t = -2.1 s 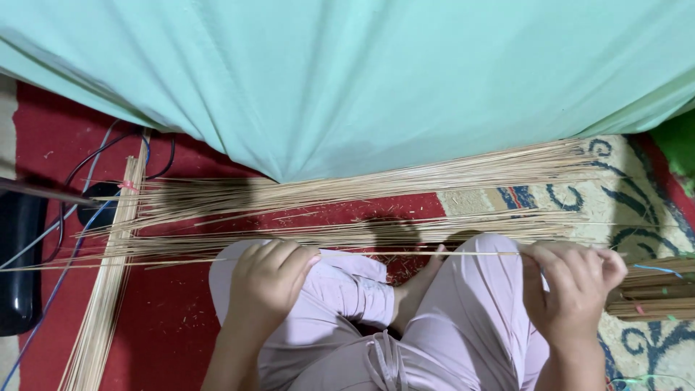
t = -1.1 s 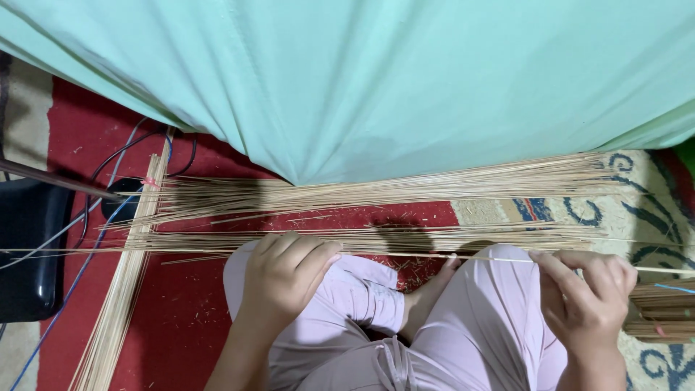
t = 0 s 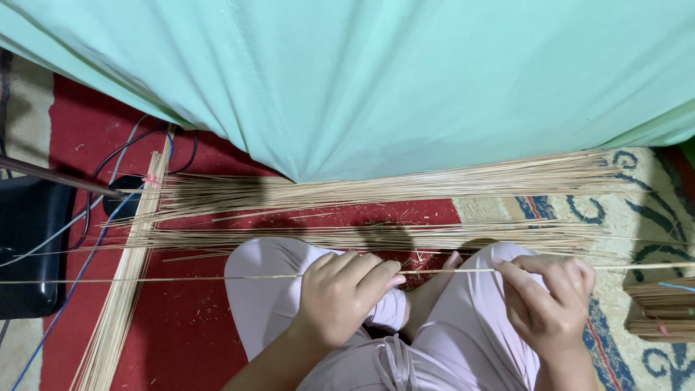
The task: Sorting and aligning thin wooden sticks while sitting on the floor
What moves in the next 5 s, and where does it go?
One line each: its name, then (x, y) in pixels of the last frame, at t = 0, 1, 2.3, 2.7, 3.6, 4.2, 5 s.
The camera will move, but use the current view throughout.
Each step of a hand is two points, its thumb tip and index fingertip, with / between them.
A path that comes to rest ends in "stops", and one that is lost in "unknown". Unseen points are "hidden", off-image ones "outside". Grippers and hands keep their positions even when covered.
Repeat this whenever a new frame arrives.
thin wooden stick: (364, 275) (380, 280) (413, 263) (403, 273) stops
left hand: (400, 274)/(394, 263) (422, 284)/(405, 275) (350, 260)/(346, 255) (342, 274)/(336, 271) (326, 274)/(326, 274) (328, 280)/(324, 275) (341, 283)/(334, 277)
right hand: (508, 271)/(499, 262) (465, 277)/(460, 268) (488, 270)/(477, 256) (503, 274)/(493, 262) (497, 268)/(489, 258) (500, 269)/(490, 256) (490, 272)/(482, 264)

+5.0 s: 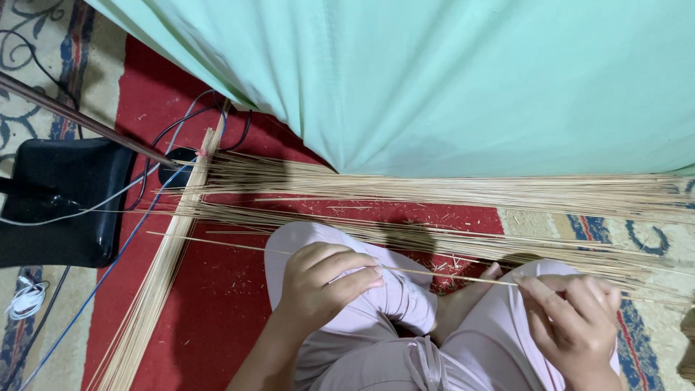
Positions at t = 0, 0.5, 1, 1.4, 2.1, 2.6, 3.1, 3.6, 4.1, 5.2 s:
thin wooden stick: (440, 275) (448, 278) (440, 278) (440, 279) (415, 212) (409, 235) hidden hidden hidden hidden
thin wooden stick: hidden hidden hidden hidden hidden hidden hidden (427, 194) (426, 222) (393, 238)
left hand: (379, 280)/(374, 273) (376, 276)/(377, 270) (352, 270)/(352, 267) (361, 274)/(364, 269) (351, 209)/(355, 205) (345, 228)/(341, 231) (370, 212)/(367, 208) (377, 194)/(374, 191) (373, 224)/(380, 221) (274, 240)/(291, 213)
right hand: (530, 290)/(523, 281) (532, 292)/(524, 280) (546, 290)/(541, 278) (546, 291)/(537, 279) (497, 230)/(492, 223) (483, 256)/(479, 250) (474, 217)/(468, 208) (473, 203)/(474, 200) (466, 228)/(462, 218) (435, 273)/(433, 238)

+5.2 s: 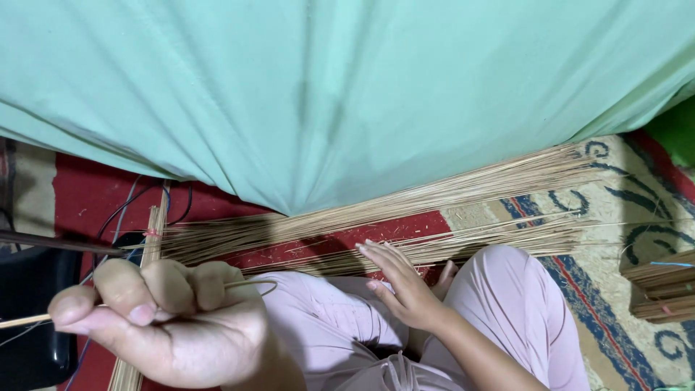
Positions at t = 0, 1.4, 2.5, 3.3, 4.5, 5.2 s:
thin wooden stick: (223, 287) (361, 256) (339, 254) (330, 233) hidden hidden
left hand: (69, 334)/(81, 304) (317, 263)/(316, 283) (258, 267)/(256, 257) (192, 258)/(191, 261) (336, 231)/(333, 225) (337, 224)/(332, 221)
right hand: (369, 280)/(360, 247) (470, 243)/(461, 237) (511, 223)/(511, 224) (459, 220)/(456, 212) (413, 217)/(410, 213) (401, 205)/(402, 205)

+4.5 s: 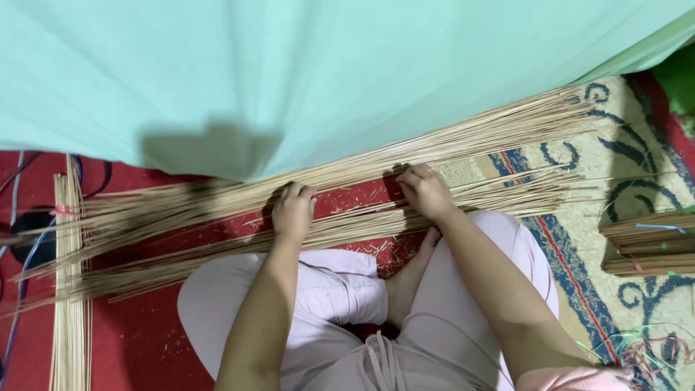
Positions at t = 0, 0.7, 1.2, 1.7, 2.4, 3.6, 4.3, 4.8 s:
thin wooden stick: hidden (350, 182) (333, 178) (307, 129) (296, 207) (371, 250) (348, 272) (335, 284)
left hand: (315, 202)/(312, 196) (316, 195)/(311, 191) (264, 193)/(268, 184) (186, 214)/(187, 208) (250, 200)/(151, 233) (368, 247)/(349, 260) (359, 275)/(349, 266) (373, 285)/(366, 273)
right hand: (402, 186)/(399, 181) (389, 173)/(390, 172) (419, 170)/(414, 160) (473, 172)/(506, 165) (437, 208)/(429, 200) (454, 234)/(476, 230) (477, 248)/(479, 242) (453, 257)/(449, 249)

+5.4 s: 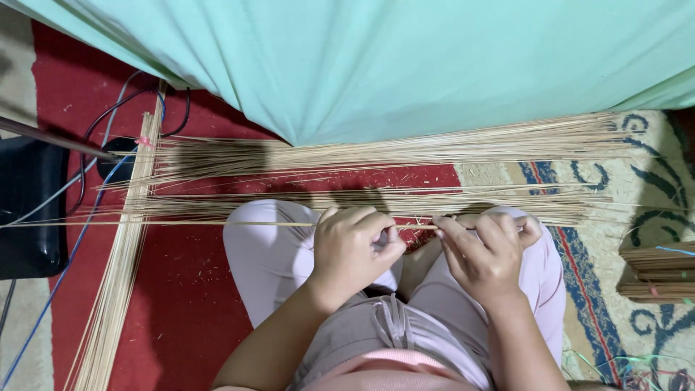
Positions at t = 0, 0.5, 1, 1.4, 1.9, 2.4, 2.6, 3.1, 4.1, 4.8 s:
thin wooden stick: (342, 225) (339, 227) (338, 228) (336, 228) (334, 228) (333, 227) (334, 225) (332, 227) (298, 218) (345, 211)
left hand: (391, 232)/(388, 233) (382, 234)/(383, 235) (385, 238)/(366, 239) (383, 238)/(367, 238) (381, 237)/(364, 242) (370, 235)/(370, 236) (370, 233)/(367, 232) (397, 227)/(382, 226) (401, 220)/(360, 224) (327, 215)/(328, 214)
right hand: (444, 228)/(439, 226) (445, 229)/(440, 226) (449, 230)/(443, 228) (449, 230)/(443, 228) (448, 230)/(441, 229) (450, 230)/(444, 228) (452, 229)/(448, 227) (434, 229)/(434, 214) (442, 227)/(440, 213) (487, 217)/(486, 208)

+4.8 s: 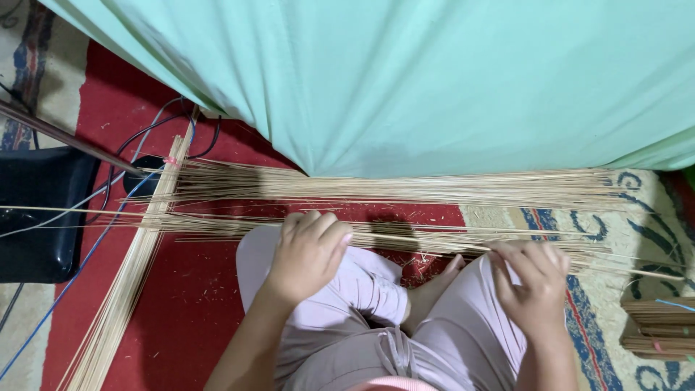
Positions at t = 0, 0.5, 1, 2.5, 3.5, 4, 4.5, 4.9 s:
thin wooden stick: (358, 234) (377, 235) hidden hidden hidden hidden hidden hidden
bunch of loose wooden sticks: (375, 236) (375, 236) (375, 236) outside (571, 101) (573, 107) (576, 128) (618, 140)
left hand: (342, 236)/(343, 235) (355, 235)/(354, 235) (325, 226)/(325, 216) (357, 225)/(365, 228) (465, 238)/(460, 201) (462, 202)/(450, 198) (498, 204)/(455, 133) (600, 96)/(608, 77)
right hand: (492, 251)/(492, 242) (458, 255)/(453, 248) (464, 236)/(463, 229) (613, 167)/(602, 168) (480, 152)/(483, 141) (486, 129)/(499, 107) (471, 160)/(465, 165) (462, 172)/(466, 189)

